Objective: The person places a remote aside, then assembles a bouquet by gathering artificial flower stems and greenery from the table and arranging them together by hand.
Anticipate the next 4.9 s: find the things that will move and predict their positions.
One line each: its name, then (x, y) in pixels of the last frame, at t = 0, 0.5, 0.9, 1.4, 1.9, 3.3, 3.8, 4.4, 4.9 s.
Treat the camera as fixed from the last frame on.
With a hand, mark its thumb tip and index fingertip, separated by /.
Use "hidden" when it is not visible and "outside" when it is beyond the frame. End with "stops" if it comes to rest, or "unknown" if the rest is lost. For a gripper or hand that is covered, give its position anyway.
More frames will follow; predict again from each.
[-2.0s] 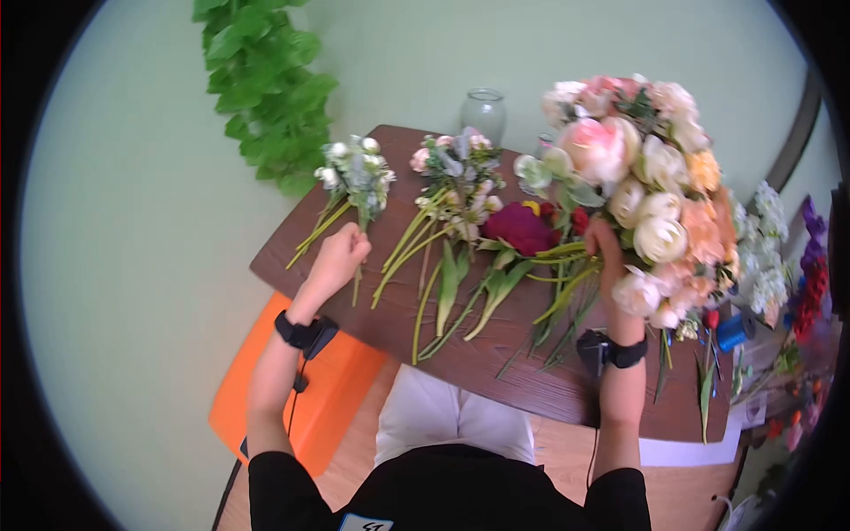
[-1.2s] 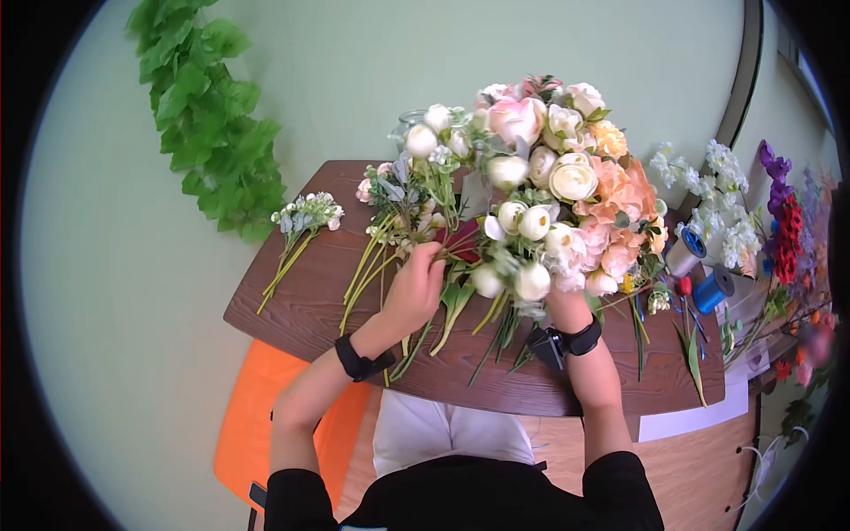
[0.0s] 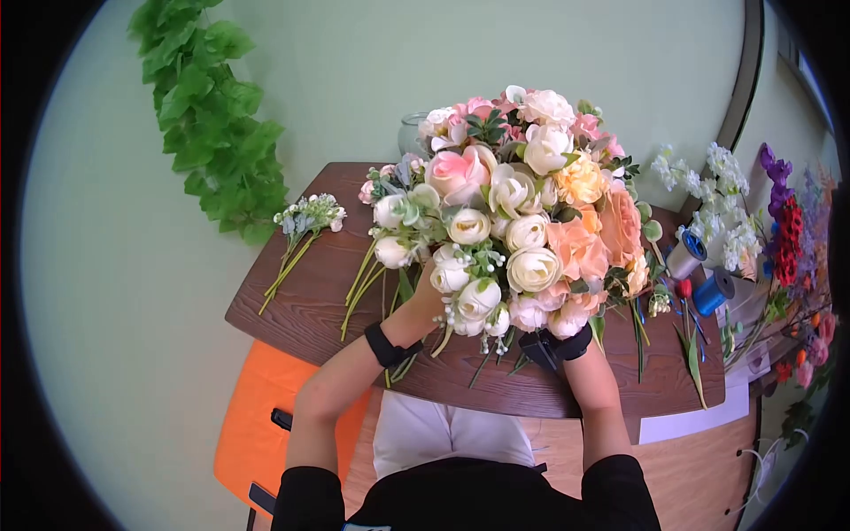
large pink and peach bouquet: (538, 212) (547, 209) (559, 196) (574, 195) (629, 183) (609, 203) (631, 193) (621, 191) (575, 200)
white ranunculus bunch: (449, 259) (479, 262) (516, 238) (534, 215) (610, 202) (528, 199) (556, 181) (548, 189) (504, 220)
white ranunculus bunch with grey-green leaves: (308, 218) (308, 218) (308, 218) (308, 218) (303, 219) (349, 133) (408, 145) (465, 226) (434, 239)
left hand: (462, 261)/(474, 251) (491, 270)/(495, 249) (487, 253)/(495, 233) (325, 236)/(318, 231) (285, 255)/(281, 253) (341, 220)/(341, 207) (388, 234)/(391, 235) (445, 278)/(439, 270) (471, 302)/(449, 243)
right hand: (557, 264)/(556, 256) (551, 262)/(550, 254) (538, 263)/(537, 255) (540, 230)/(538, 223) (564, 217)/(565, 211) (600, 231)/(609, 211) (593, 242)/(606, 218) (572, 259)/(583, 230) (527, 300)/(536, 270)

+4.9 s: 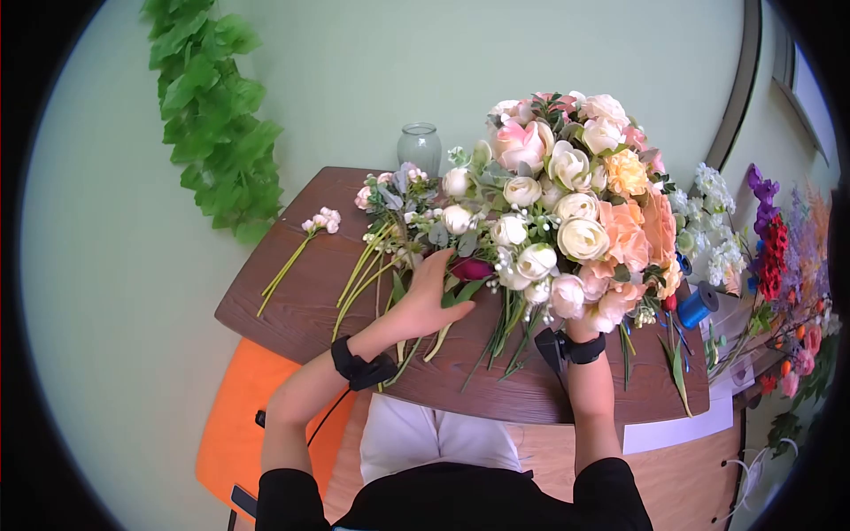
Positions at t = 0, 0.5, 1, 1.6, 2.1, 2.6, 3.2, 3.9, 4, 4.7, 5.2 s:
large pink and peach bouquet: (574, 212) (435, 198) (318, 191) (247, 199) (250, 207) (281, 223) (310, 227) (276, 212) (278, 211) (188, 272) (222, 244)
white ranunculus bunch: (507, 228) (322, 245) (216, 238) (185, 232) (184, 245) (201, 272) (227, 269) (204, 251) (206, 251) (129, 322) (159, 283)
left hand: (467, 307)/(448, 250) (425, 285)/(433, 247) (318, 234)/(324, 209) (284, 230)/(284, 223) (293, 229)/(297, 225) (293, 173)/(309, 165) (303, 179)/(314, 172) (249, 308)/(258, 294) (287, 212)/(293, 207) (230, 312)/(235, 305) (256, 268)/(258, 262)
right hand: (527, 304)/(535, 275) (427, 300)/(428, 270) (337, 289)/(324, 247) (435, 277)/(452, 264) (414, 298)/(432, 281) (375, 297)/(386, 298) (383, 301)/(387, 292) (376, 297)/(381, 289) (373, 299)/(378, 287) (264, 333)/(249, 313) (327, 289)/(318, 284)

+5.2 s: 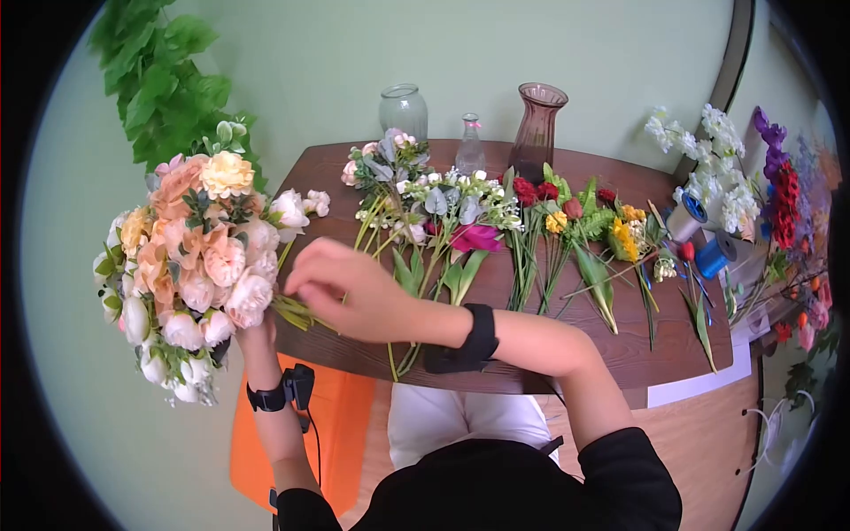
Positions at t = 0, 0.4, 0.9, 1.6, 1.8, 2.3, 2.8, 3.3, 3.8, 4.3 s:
large pink and peach bouquet: (199, 259) (199, 260) (196, 273) (204, 255) (218, 256) (241, 278) (243, 310) (308, 302) (327, 303) (349, 305)
white ranunculus bunch: (143, 319) (142, 318) (142, 331) (144, 314) (154, 322) (177, 338) (186, 351) (239, 333) (246, 333) (253, 335)
white ranunculus bunch with grey-green leaves: (458, 203) (458, 203) (458, 203) (458, 203) (458, 203) (458, 203) (459, 207) (554, 201) (591, 221) (625, 225)
pink flower bunch with grey leaves: (385, 162) (385, 162) (385, 161) (608, 122) (628, 173) (598, 185) stops
left hand: (239, 278)/(242, 269) (238, 279)/(246, 267) (230, 297)/(244, 282) (257, 281)/(257, 284) (270, 291)/(279, 274) (287, 308)/(292, 306) (288, 344)/(294, 334) (341, 350)/(353, 339) (358, 350)/(366, 342) (377, 355)/(387, 347)
right hand: (313, 293)/(301, 289) (403, 233)/(416, 221) (397, 220)/(406, 227) (623, 246)/(620, 254) (623, 256)/(622, 265) (548, 254)/(554, 246) (425, 258)/(420, 257) (499, 316)/(493, 311) (578, 333)/(558, 323) (583, 338)/(569, 330)

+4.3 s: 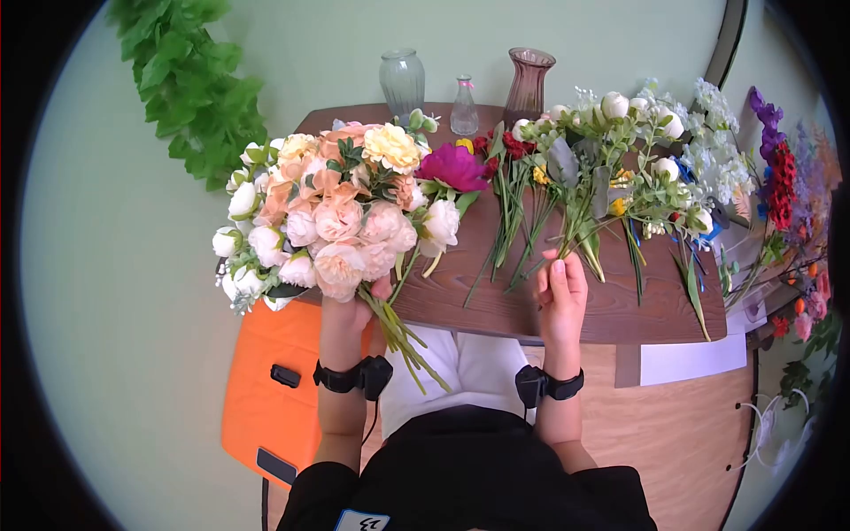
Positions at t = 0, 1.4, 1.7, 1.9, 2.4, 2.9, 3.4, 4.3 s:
large pink and peach bouquet: (335, 210) (345, 206) (340, 204) (340, 188) (386, 97) (414, 106) (344, 90) (414, 105)
white ranunculus bunch: (246, 232) (259, 229) (251, 234) (248, 224) (292, 118) (321, 97) (249, 82) (314, 87)
white ranunculus bunch with grey-green leaves: (604, 166) hidden (579, 155) (586, 146) (541, 126) (515, 163) (565, 104) (509, 166)
left hand: (356, 256)/(367, 255) (362, 252)/(374, 245) (350, 250)/(371, 247) (358, 231)/(373, 228) (385, 133)/(409, 149) (382, 129)/(406, 143) (356, 132)/(381, 145) (400, 123)/(423, 137)

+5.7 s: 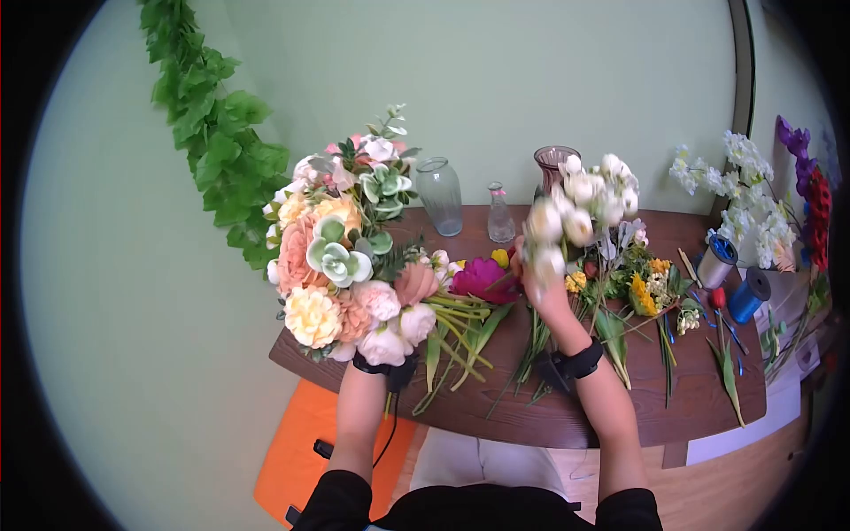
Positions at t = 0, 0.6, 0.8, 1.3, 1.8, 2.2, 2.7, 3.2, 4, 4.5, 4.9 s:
large pink and peach bouquet: hidden (393, 274) (413, 276) (437, 275) (444, 282) (444, 272) (410, 293) (433, 293) (458, 285) (448, 264) (435, 257)
white ranunculus bunch: hidden (304, 237) (323, 271) (345, 286) (348, 304) (351, 306) (308, 272) (334, 272) (354, 268) (345, 240) (334, 252)
white ranunculus bunch with grey-green leaves: (574, 219) (550, 267) (540, 293) (574, 292) (584, 283) (597, 265) (570, 250) (549, 292) (573, 286) (563, 265) (551, 265)
right hand: (526, 248)/(522, 265) (515, 282)/(501, 274) (512, 287)/(497, 279) (521, 268)/(507, 261) (560, 336)/(547, 331) (516, 252)/(500, 248) (507, 265)/(494, 268) (499, 288)/(486, 289) (563, 377)/(553, 378) (530, 292)/(518, 289) (525, 296)/(512, 292)

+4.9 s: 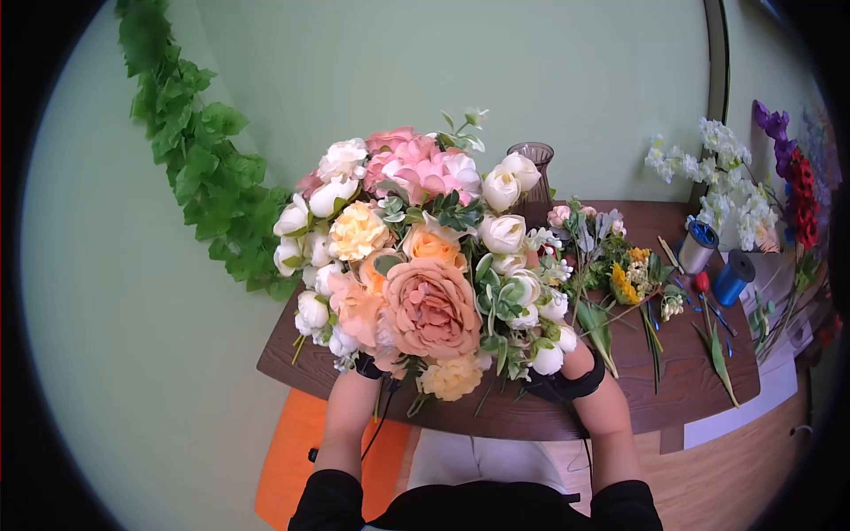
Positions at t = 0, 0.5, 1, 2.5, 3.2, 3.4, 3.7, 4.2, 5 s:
large pink and peach bouquet: (412, 259) (417, 262) (294, 231) (239, 361) (238, 349) (250, 341) (257, 324) (278, 297) (284, 280)
white ranunculus bunch: (312, 259) (362, 317) (224, 292) (227, 398) (189, 378) (201, 375) (205, 361) (243, 348) (232, 320)
white ranunculus bunch with grey-green leaves: (525, 259) (535, 229) (411, 154) (247, 294) (291, 315) (310, 305) (319, 286) (331, 243) (343, 231)
small pale pink flower sprig: hidden hidden hidden hidden (321, 238) (328, 247) (354, 242) (411, 230) (432, 241)
left hand: (377, 376)/(381, 379) (382, 333)/(388, 339) (335, 325)/(343, 330) (271, 360)/(280, 359) (255, 327)/(264, 322) (264, 315)/(274, 309) (277, 290)/(288, 283) (289, 251)/(301, 242) (302, 225)/(315, 214)
right hand: (501, 291)/(488, 288) (488, 328)/(481, 296) (460, 288)/(451, 249) (359, 299)/(359, 302) (319, 300)/(314, 295) (314, 302)/(312, 302) (335, 298)/(329, 291) (375, 272)/(371, 267) (412, 276)/(417, 266)

